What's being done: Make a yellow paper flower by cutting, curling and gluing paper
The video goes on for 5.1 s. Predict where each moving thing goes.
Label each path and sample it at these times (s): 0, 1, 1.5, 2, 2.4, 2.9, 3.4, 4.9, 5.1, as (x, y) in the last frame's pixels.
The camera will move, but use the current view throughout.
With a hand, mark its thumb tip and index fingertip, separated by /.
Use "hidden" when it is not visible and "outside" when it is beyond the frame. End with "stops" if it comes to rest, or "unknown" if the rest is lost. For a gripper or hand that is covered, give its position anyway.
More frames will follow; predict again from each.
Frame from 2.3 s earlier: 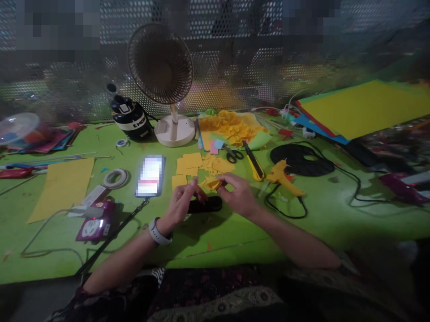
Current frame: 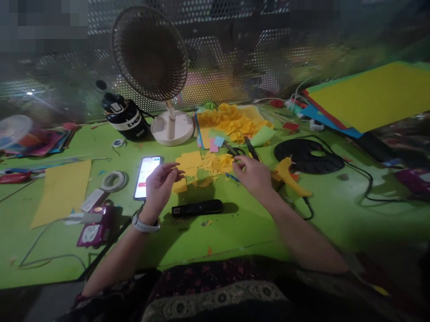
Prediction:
black-handled scissors: (234, 150) (234, 150) (234, 150) (232, 152) (234, 152) (243, 151) (213, 177) (212, 190) (212, 190)
small yellow paper square: (179, 186) (180, 185) (179, 184) (180, 186) (181, 188) (175, 177) (180, 178) (190, 181) (190, 181)
left hand: (179, 170)/(178, 166) (184, 188)/(178, 185) (185, 187)/(179, 182) (182, 189)/(178, 182) (183, 188)/(178, 182) (183, 175)/(181, 169) (183, 173)/(184, 172) (187, 175)/(188, 177) (187, 176)/(189, 176)
right hand: (234, 164)/(233, 160) (233, 176)/(232, 176) (254, 158)/(253, 156) (237, 159)/(239, 155) (238, 159)/(243, 160) (246, 157)/(248, 157) (213, 183)/(220, 182) (206, 206)/(218, 197) (206, 205)/(218, 196)

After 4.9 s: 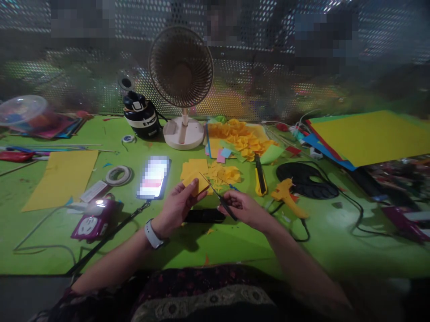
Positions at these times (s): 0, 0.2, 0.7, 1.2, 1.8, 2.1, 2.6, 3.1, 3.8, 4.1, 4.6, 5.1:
black-handled scissors: (221, 199) (221, 199) (222, 199) (221, 198) (220, 199) (220, 199) (220, 200) (221, 200) (217, 202) (217, 204) (230, 194) (245, 177)
small yellow paper square: (199, 186) (199, 186) (199, 186) (199, 186) (199, 186) (199, 185) (200, 186) (201, 187) (199, 192) (199, 192) (193, 187) (181, 180)
left hand: (198, 181)/(198, 182) (198, 181)/(199, 182) (199, 182)/(199, 181) (199, 181)/(200, 180) (198, 182)/(198, 184) (198, 182)/(198, 184) (201, 183)/(200, 184) (203, 185)/(202, 188) (196, 179)/(200, 174) (195, 180)/(200, 174) (190, 175)/(194, 170) (186, 172)/(183, 168)
right hand: (214, 213)/(224, 206) (214, 213)/(224, 206) (214, 213)/(225, 207) (214, 213)/(226, 208) (215, 212)/(227, 209) (216, 210)/(226, 209) (216, 213)/(226, 209) (217, 212)/(227, 209) (214, 215)/(224, 212) (213, 216)/(225, 212) (227, 200)/(230, 202) (243, 180)/(250, 183)

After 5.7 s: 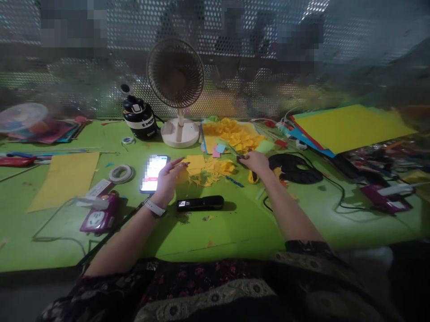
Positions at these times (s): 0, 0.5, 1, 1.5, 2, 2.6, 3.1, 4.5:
blue-handled curling tool: (234, 182) (234, 182) (234, 182) (234, 182) (234, 182) (234, 182) (234, 182) (219, 183)
thin yellow paper strip: hidden (194, 173) (196, 173) (196, 174) (202, 170) (203, 172) (212, 178) (206, 178)
left hand: (184, 163)/(183, 159) (189, 164)/(187, 160) (189, 165)/(189, 160) (195, 170)/(195, 170) (200, 173)/(198, 176) (205, 179)/(203, 181) (201, 174)/(200, 176) (205, 181)/(207, 177)
right hand: (240, 160)/(244, 163) (198, 176)/(198, 176) (201, 173)/(203, 174) (198, 176)/(198, 177) (208, 170)/(202, 166) (203, 167)/(204, 170) (221, 166)/(222, 167) (222, 185)/(214, 182)

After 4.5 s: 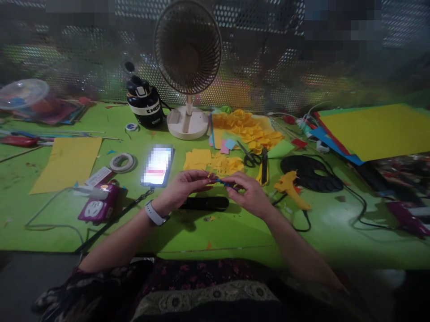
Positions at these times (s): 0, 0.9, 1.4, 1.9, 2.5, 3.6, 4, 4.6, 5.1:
blue-handled curling tool: (225, 182) (228, 190) (239, 179) (241, 178) (223, 185) (223, 189) (222, 190) (227, 191) (227, 190)
thin yellow paper strip: (212, 178) (220, 185) (220, 183) (222, 183) (215, 181) (218, 188) (218, 189) (218, 189) (214, 184)
left hand: (210, 181)/(212, 177) (217, 187)/(217, 188) (219, 191)/(219, 189) (219, 189)/(219, 189) (212, 180)/(211, 180) (214, 189)/(213, 189) (215, 189)/(212, 189) (214, 187)/(213, 187) (212, 181)/(207, 183)
right hand: (228, 187)/(220, 182) (227, 180)/(222, 187) (220, 181)/(228, 183) (224, 177)/(230, 181) (220, 185)/(223, 195) (223, 188)/(227, 202) (222, 190)/(227, 203) (221, 191)/(229, 202) (219, 189)/(214, 186)

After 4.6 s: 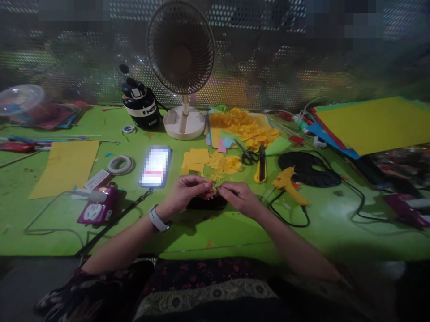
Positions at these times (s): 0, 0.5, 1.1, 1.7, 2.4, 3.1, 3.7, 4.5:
right hand: (218, 189)/(226, 201) (217, 188)/(211, 185) (215, 191)/(211, 184) (217, 191)/(210, 183) (219, 189)/(213, 184) stops

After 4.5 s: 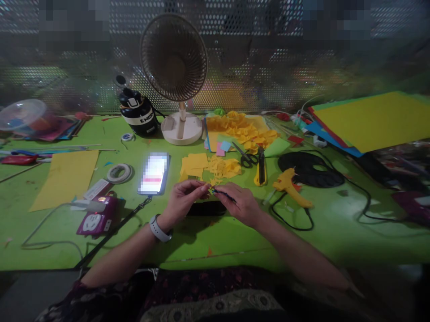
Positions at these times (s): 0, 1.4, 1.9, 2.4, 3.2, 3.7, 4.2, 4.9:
blue-handled curling tool: (224, 194) (230, 185) (239, 189) (244, 178) (234, 178) (230, 177) (234, 176) (252, 169)
thin yellow paper strip: (211, 188) (212, 187) (223, 192) (230, 181) (223, 179) (221, 177) (221, 177) (236, 170)
left hand: (208, 189)/(207, 189) (210, 187)/(207, 192) (220, 185)/(215, 194) (233, 189)/(228, 188) (217, 177)/(214, 177) (216, 175)/(214, 175) (214, 175)/(213, 174) (221, 185)/(223, 182)
right hand: (217, 195)/(211, 191) (221, 188)/(220, 187) (229, 197)/(228, 198) (233, 177)/(226, 177) (234, 174)/(228, 185) (235, 177)/(233, 186) (236, 174)/(236, 182) (244, 169)/(240, 175)

